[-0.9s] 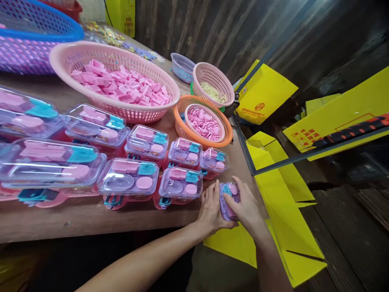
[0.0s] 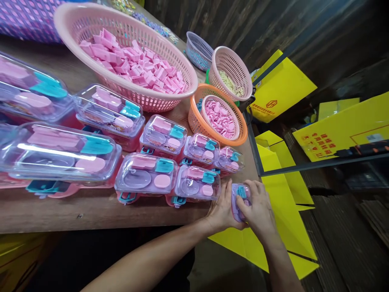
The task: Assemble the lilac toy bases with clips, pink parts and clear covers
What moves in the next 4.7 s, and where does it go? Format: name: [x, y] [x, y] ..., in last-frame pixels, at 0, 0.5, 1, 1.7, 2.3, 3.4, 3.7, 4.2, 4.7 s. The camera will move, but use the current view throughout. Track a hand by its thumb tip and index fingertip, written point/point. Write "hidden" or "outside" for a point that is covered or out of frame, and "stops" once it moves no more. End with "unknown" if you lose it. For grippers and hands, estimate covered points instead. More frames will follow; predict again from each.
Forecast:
left hand: [245, 227]/[231, 181] [246, 228]/[231, 181] [246, 226]/[232, 181] [247, 224]/[234, 181] [240, 209]/[233, 181] [244, 219]/[236, 183] [247, 225]/[235, 182] [244, 226]/[234, 182] [243, 215]/[234, 182]
right hand: [240, 195]/[244, 183] [241, 199]/[245, 183] [243, 205]/[249, 182] [241, 196]/[246, 181] [240, 196]/[242, 182] [238, 193]/[237, 184] [240, 193]/[241, 181] [244, 193]/[248, 181] [247, 198]/[248, 182]

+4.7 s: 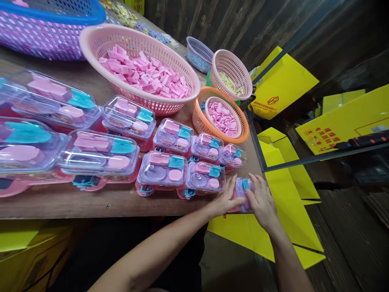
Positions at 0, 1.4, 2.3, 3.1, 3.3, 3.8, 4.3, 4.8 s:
lilac and pink toy with clear cover: [244, 194] [261, 159] stops
lilac and pink toy with clear cover: [205, 178] [213, 179] [230, 191] [228, 191] [228, 190] [226, 188] [225, 189] [227, 191]
left hand: [247, 204]/[238, 175] [217, 189]/[223, 168] [236, 218]/[218, 170] [235, 214]/[220, 170] [235, 215]/[220, 170] [230, 206]/[221, 171] [231, 207]/[222, 173] [233, 214]/[221, 171]
right hand: [250, 188]/[250, 174] [241, 181]/[244, 168] [229, 184]/[232, 170] [228, 185]/[229, 172] [226, 185]/[228, 172] [224, 186]/[224, 174] [221, 184]/[222, 177] [224, 185]/[229, 170]

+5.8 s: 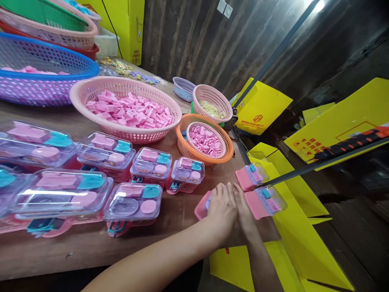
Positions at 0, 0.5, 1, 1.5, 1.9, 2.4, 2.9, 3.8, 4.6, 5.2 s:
lilac and pink toy with clear cover: [213, 204] [218, 212] [222, 214] [222, 215] [223, 215] [221, 210] [222, 216] [238, 178] stops
lilac and pink toy with clear cover: [187, 174] [187, 174] [187, 174] [187, 174] [187, 174] [187, 174] [187, 174] [196, 197] [202, 220] [201, 220]
right hand: [237, 194]/[233, 184] [219, 200]/[215, 188] [211, 205]/[215, 192] [210, 207]/[212, 193] [209, 208]/[210, 193] [200, 207]/[200, 198] [206, 206]/[207, 192] [214, 194]/[214, 180] [201, 206]/[205, 195] [199, 210]/[201, 196]

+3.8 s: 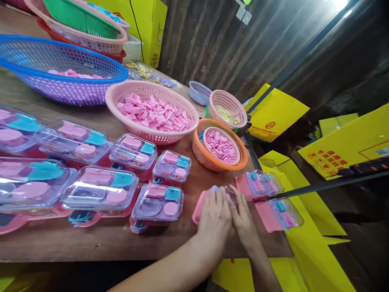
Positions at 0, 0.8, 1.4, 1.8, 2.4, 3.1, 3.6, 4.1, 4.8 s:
lilac and pink toy with clear cover: [214, 203] [220, 227] [219, 227] [219, 225] [215, 218] [219, 229] [260, 215] [267, 220] [267, 220]
lilac and pink toy with clear cover: [158, 204] [158, 204] [158, 204] [158, 204] [158, 204] [158, 204] [166, 202] [207, 227] [217, 225]
left hand: [227, 216]/[226, 189] [230, 257]/[210, 202] [228, 257]/[212, 203] [225, 250]/[213, 204] [222, 238]/[218, 205] [226, 257]/[212, 203] [163, 222]/[187, 193] [203, 269]/[200, 201] [227, 265]/[202, 202]
right hand: [233, 202]/[232, 188] [219, 213]/[223, 202] [217, 217]/[219, 202] [218, 218]/[218, 207] [216, 214]/[214, 209] [220, 214]/[221, 201] [266, 213]/[270, 198] [219, 213]/[212, 199] [213, 217]/[216, 201]

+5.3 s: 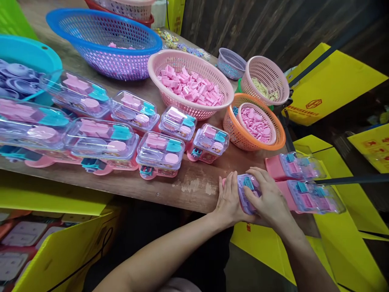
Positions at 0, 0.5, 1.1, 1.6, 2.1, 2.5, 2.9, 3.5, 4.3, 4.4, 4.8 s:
lilac and pink toy with clear cover: [249, 193] [248, 195] [246, 189] [250, 194] [265, 168] [270, 166] stops
lilac and pink toy with clear cover: [210, 142] [210, 142] [210, 142] [210, 142] [202, 138] [235, 175] [240, 191] [239, 194] [236, 192] [236, 191] [236, 189]
left hand: [259, 219]/[237, 173] [257, 217]/[241, 174] [251, 201]/[247, 177] [259, 219]/[241, 174] [225, 151]/[240, 128] [240, 192]/[238, 153] [244, 213]/[229, 169] [246, 219]/[229, 172] [244, 216]/[232, 175] [243, 211]/[233, 175] [240, 205]/[235, 176]
right hand: [248, 186]/[247, 173] [248, 189]/[248, 175] [244, 185]/[241, 180] [245, 186]/[246, 173] [273, 163]/[282, 151] [249, 175]/[249, 161] [243, 180]/[245, 166] [238, 182]/[240, 172] [235, 186]/[238, 179] [235, 186]/[237, 181] [230, 184]/[231, 182]

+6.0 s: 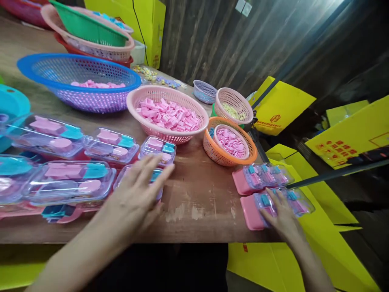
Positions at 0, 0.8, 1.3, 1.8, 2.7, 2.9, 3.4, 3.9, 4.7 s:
lilac and pink toy with clear cover: [139, 182] [218, 215] [219, 216] [216, 217] [213, 211] [213, 209] [212, 209] [218, 216] [233, 183]
lilac and pink toy with clear cover: [157, 151] [157, 151] [157, 151] [157, 151] [157, 151] [157, 151] [157, 151] [157, 151] [186, 175]
left hand: [163, 200]/[176, 173] [225, 250]/[203, 190] [231, 246]/[204, 194] [230, 244]/[207, 193] [222, 229]/[211, 195] [222, 227]/[213, 196] [223, 228]/[213, 197] [231, 247]/[210, 195] [187, 191]/[182, 162]
right hand: [264, 207]/[268, 190] [222, 205]/[222, 188] [214, 207]/[216, 193] [215, 211]/[214, 194] [212, 211]/[212, 203] [211, 209]/[211, 204] [210, 209]/[210, 204] [216, 207]/[216, 195] [211, 196]/[216, 177]

